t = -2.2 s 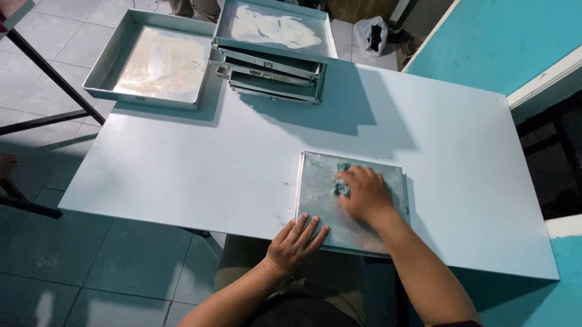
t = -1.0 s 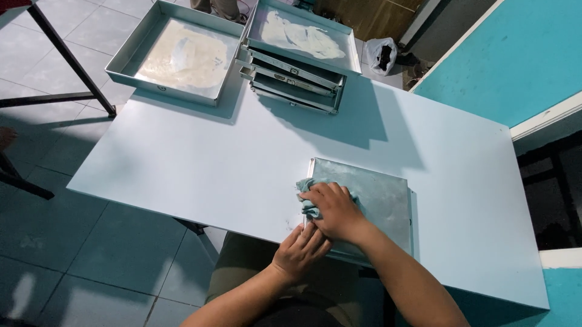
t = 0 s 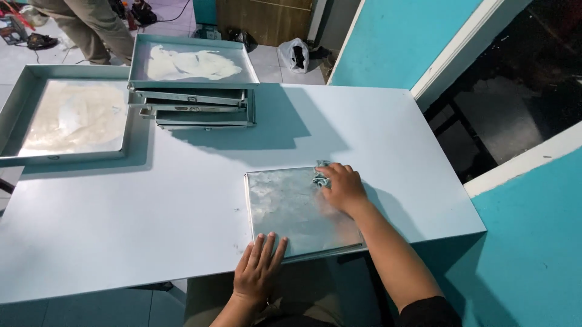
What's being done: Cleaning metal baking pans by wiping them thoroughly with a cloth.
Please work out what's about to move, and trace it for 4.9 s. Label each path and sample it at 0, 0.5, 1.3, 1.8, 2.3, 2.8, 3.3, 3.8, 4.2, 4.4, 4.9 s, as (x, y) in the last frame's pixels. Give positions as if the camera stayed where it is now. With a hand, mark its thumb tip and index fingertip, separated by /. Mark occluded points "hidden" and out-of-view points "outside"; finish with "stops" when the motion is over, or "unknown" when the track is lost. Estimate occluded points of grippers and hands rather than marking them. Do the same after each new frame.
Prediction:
blue-green cloth: (323, 176) (318, 209) (338, 217) (321, 230) (301, 233) (334, 213) (338, 199) (316, 204) (314, 197) (315, 196) (301, 209)
left hand: (274, 253)/(286, 241) (278, 252)/(288, 240) (279, 253)/(286, 242) (278, 254)/(286, 243) (279, 254)/(286, 243) (280, 253)/(287, 243) (280, 254)/(288, 242) (271, 247)/(287, 242) (283, 262)/(281, 237) (257, 230)/(252, 218) (259, 207)/(252, 214)
right hand: (323, 190)/(314, 171) (316, 223)/(310, 205) (335, 232)/(329, 213) (323, 252)/(313, 229) (300, 254)/(290, 233) (335, 228)/(327, 209) (335, 214)/(328, 196) (311, 220)/(305, 200) (314, 213)/(307, 190) (317, 210)/(308, 191) (299, 230)/(288, 208)

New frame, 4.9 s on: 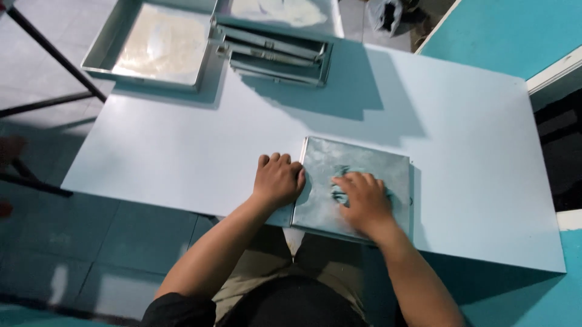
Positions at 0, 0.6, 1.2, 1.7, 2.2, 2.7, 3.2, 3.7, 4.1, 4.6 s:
shallow square metal baking pan: (353, 189) (352, 213) (353, 200) (353, 201) (375, 187) (373, 178) (368, 182) (380, 180) (379, 181) (373, 182)
blue-green cloth: (347, 185) (306, 219) (357, 231) (419, 238) (447, 232) (504, 221) (450, 177) (329, 174) (351, 170) (469, 170)
left hand: (305, 172)/(296, 177) (303, 174)/(294, 175) (306, 175)/(294, 166) (309, 173)/(306, 157) (328, 170)/(330, 137) (324, 172)/(317, 165) (335, 184)/(325, 176) (329, 179)/(320, 174) (336, 179)/(327, 172) (338, 181)/(328, 174)
right hand: (339, 205)/(335, 181) (298, 248)/(288, 220) (346, 252)/(338, 230) (413, 228)/(410, 215) (459, 227)/(455, 204) (498, 224)/(525, 197) (436, 192)/(443, 166) (313, 200)/(313, 163) (343, 193)/(345, 160) (459, 181)/(471, 164)

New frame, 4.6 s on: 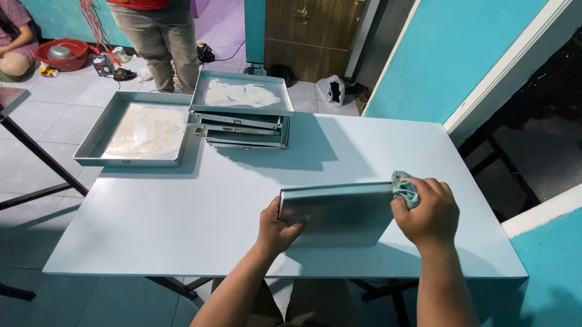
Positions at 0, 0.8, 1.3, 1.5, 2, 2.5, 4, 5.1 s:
shallow square metal baking pan: (338, 213) (348, 216) (339, 214) (339, 212) (351, 202) (336, 195) (336, 197) (341, 213)
blue-green cloth: (405, 189) (301, 203) (407, 192) (412, 194) (437, 211) (434, 223) (383, 184) (416, 239)
left hand: (308, 215)/(299, 210) (306, 217)/(299, 215) (308, 219)/(297, 215) (305, 221)/(296, 217) (298, 228)/(287, 226) (298, 205)/(292, 200) (324, 216)/(303, 214) (294, 213)/(265, 188)
right hand: (400, 199)/(405, 184) (294, 220)/(297, 194) (403, 203)/(408, 187) (410, 204)/(414, 188) (432, 216)/(437, 202) (432, 221)/(433, 208) (373, 200)/(372, 182) (399, 236)/(402, 223)

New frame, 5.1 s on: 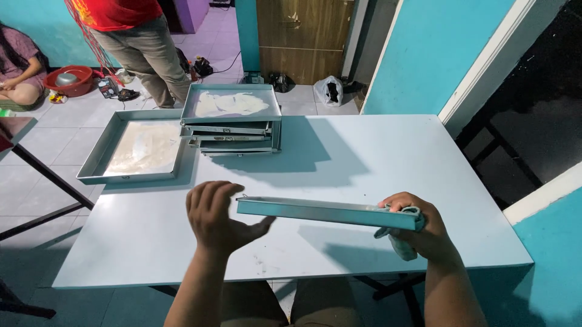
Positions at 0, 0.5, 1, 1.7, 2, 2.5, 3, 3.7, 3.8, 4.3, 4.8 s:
shallow square metal baking pan: (327, 212) (317, 207) (321, 211) (314, 210) (318, 203) (312, 208) (309, 206) (316, 202) (311, 202) (309, 205) (306, 205)
blue-green cloth: (402, 233) (407, 206) (381, 197) (371, 184) (418, 188) (341, 191) (411, 194) (281, 202) (306, 191) (335, 183) (340, 178)
left hand: (276, 215)/(246, 192) (270, 210)/(265, 211) (280, 218)/(274, 220) (278, 213)/(271, 216) (279, 214)/(269, 216) (276, 207)/(266, 212) (271, 206)/(263, 212) (273, 207)/(263, 213) (275, 208)/(265, 212) (271, 211)/(263, 211) (274, 208)/(265, 206)
right hand: (385, 230)/(388, 217) (396, 208)/(406, 182) (380, 204)/(375, 189) (368, 192)/(363, 179) (410, 184)/(414, 174) (334, 193)/(330, 181) (402, 194)/(407, 180) (277, 217)/(274, 196) (305, 203)/(298, 187) (333, 196)/(330, 181) (339, 188)/(333, 175)

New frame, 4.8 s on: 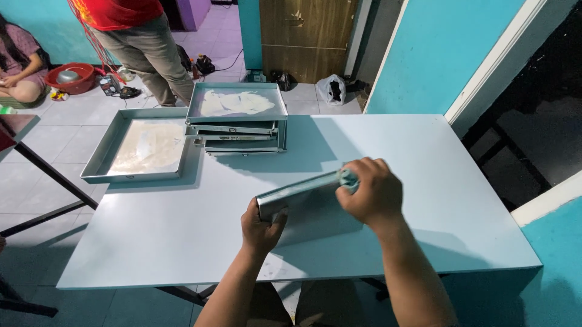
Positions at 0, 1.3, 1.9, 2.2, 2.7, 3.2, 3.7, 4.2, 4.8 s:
shallow square metal baking pan: (315, 205) (341, 199) (339, 206) (340, 204) (352, 201) (323, 201) (308, 207) (307, 209) (300, 201)
blue-green cloth: (350, 179) (446, 204) (379, 199) (375, 200) (339, 226) (351, 253) (396, 235) (318, 214) (292, 221)
left hand: (283, 208)/(273, 206) (300, 224)/(292, 219) (315, 223)/(308, 199) (317, 220)/(305, 200) (325, 228)/(311, 213) (323, 241)/(323, 230) (303, 268)/(317, 250) (301, 264)/(290, 260) (293, 260)/(289, 263)
right hand: (349, 189)/(343, 176) (442, 201)/(447, 187) (374, 211)/(366, 201) (365, 210)/(358, 205) (327, 244)/(335, 231) (349, 259)/(337, 246) (404, 219)/(397, 205) (316, 215)/(310, 193) (287, 233)/(272, 214)

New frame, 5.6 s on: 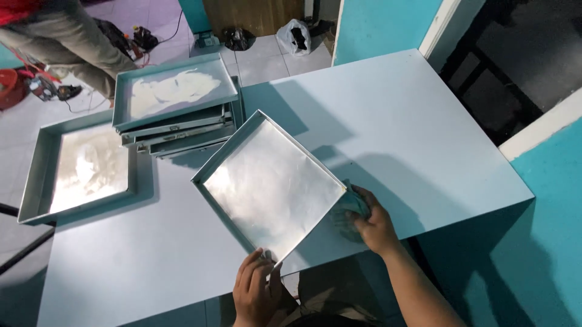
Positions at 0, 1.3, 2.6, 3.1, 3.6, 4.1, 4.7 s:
shallow square metal baking pan: (269, 185) (261, 162) (265, 158) (287, 156) (284, 161) (286, 162) (216, 156)
blue-green cloth: (351, 213) (337, 213) (337, 213) (337, 213) (337, 213) (337, 213) (318, 213)
left hand: (279, 266)/(274, 268) (286, 235)/(281, 228) (216, 214)/(226, 216) (232, 215)/(243, 217) (231, 213)/(242, 216) (232, 216)/(241, 220) (183, 217)/(191, 223)
right hand: (350, 212)/(354, 186) (288, 234)/(278, 236) (264, 231)/(274, 233) (279, 238)/(279, 230) (269, 229)/(275, 226) (277, 237)/(275, 237) (282, 235)/(273, 232)

